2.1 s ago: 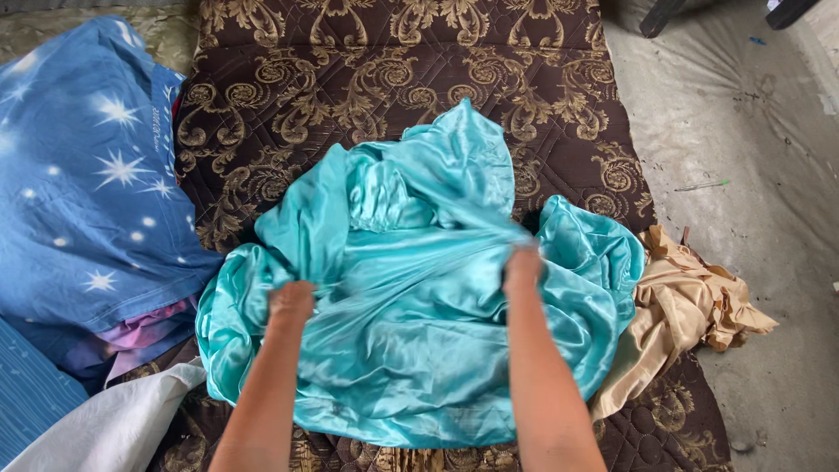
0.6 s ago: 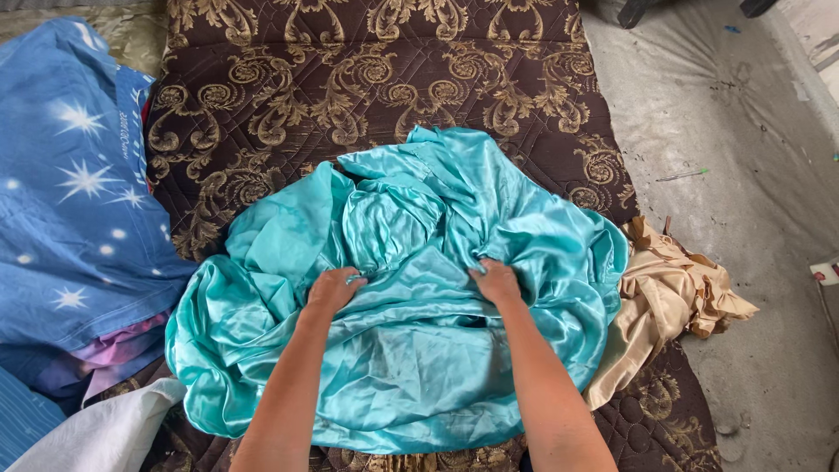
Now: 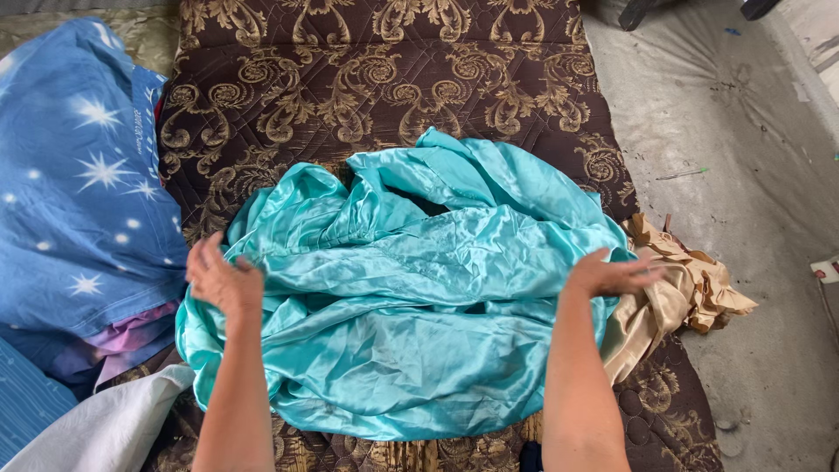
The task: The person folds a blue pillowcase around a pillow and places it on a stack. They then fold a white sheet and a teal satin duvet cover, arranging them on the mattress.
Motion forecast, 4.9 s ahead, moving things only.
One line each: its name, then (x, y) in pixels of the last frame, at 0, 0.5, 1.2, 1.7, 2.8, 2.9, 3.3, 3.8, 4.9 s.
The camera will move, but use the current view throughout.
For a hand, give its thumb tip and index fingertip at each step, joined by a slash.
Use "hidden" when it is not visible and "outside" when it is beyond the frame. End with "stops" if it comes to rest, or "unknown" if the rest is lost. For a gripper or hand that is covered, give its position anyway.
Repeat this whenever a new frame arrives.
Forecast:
teal satin duvet cover: (406, 291) (408, 291) (400, 282) (404, 284) (409, 277) (410, 272) (436, 240) outside outside
left hand: (245, 260)/(219, 237) (345, 266)/(327, 260) (260, 256)/(213, 240) (324, 279)/(307, 276) (307, 241)/(309, 235) (293, 249)/(293, 243) (205, 242)/(216, 233) outside unknown
right hand: (611, 248)/(646, 247) (486, 268)/(496, 266) (464, 251)/(501, 215) (477, 266)/(488, 249) (536, 193)/(539, 183) (561, 198)/(563, 184) (670, 192)/(674, 191) outside outside

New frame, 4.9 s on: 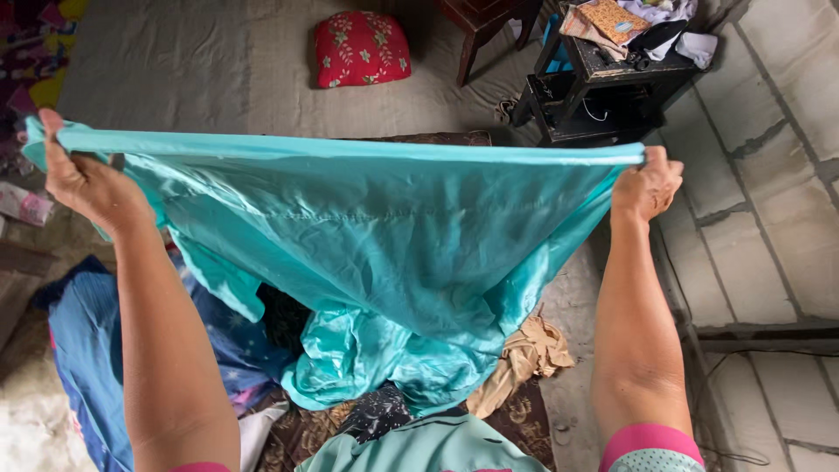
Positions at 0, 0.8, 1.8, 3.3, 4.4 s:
teal satin duvet cover: (387, 256) (348, 169) (372, 127) (358, 99) (377, 168)
left hand: (65, 144)/(52, 107) (127, 96)/(132, 87) (197, 62)/(200, 53) (218, 33)/(220, 27) (361, 156)/(341, 138)
right hand: (645, 160)/(650, 146) (583, 90)/(589, 89) (553, 60)/(550, 56) (494, 32)/(495, 27) (467, 142)/(485, 140)

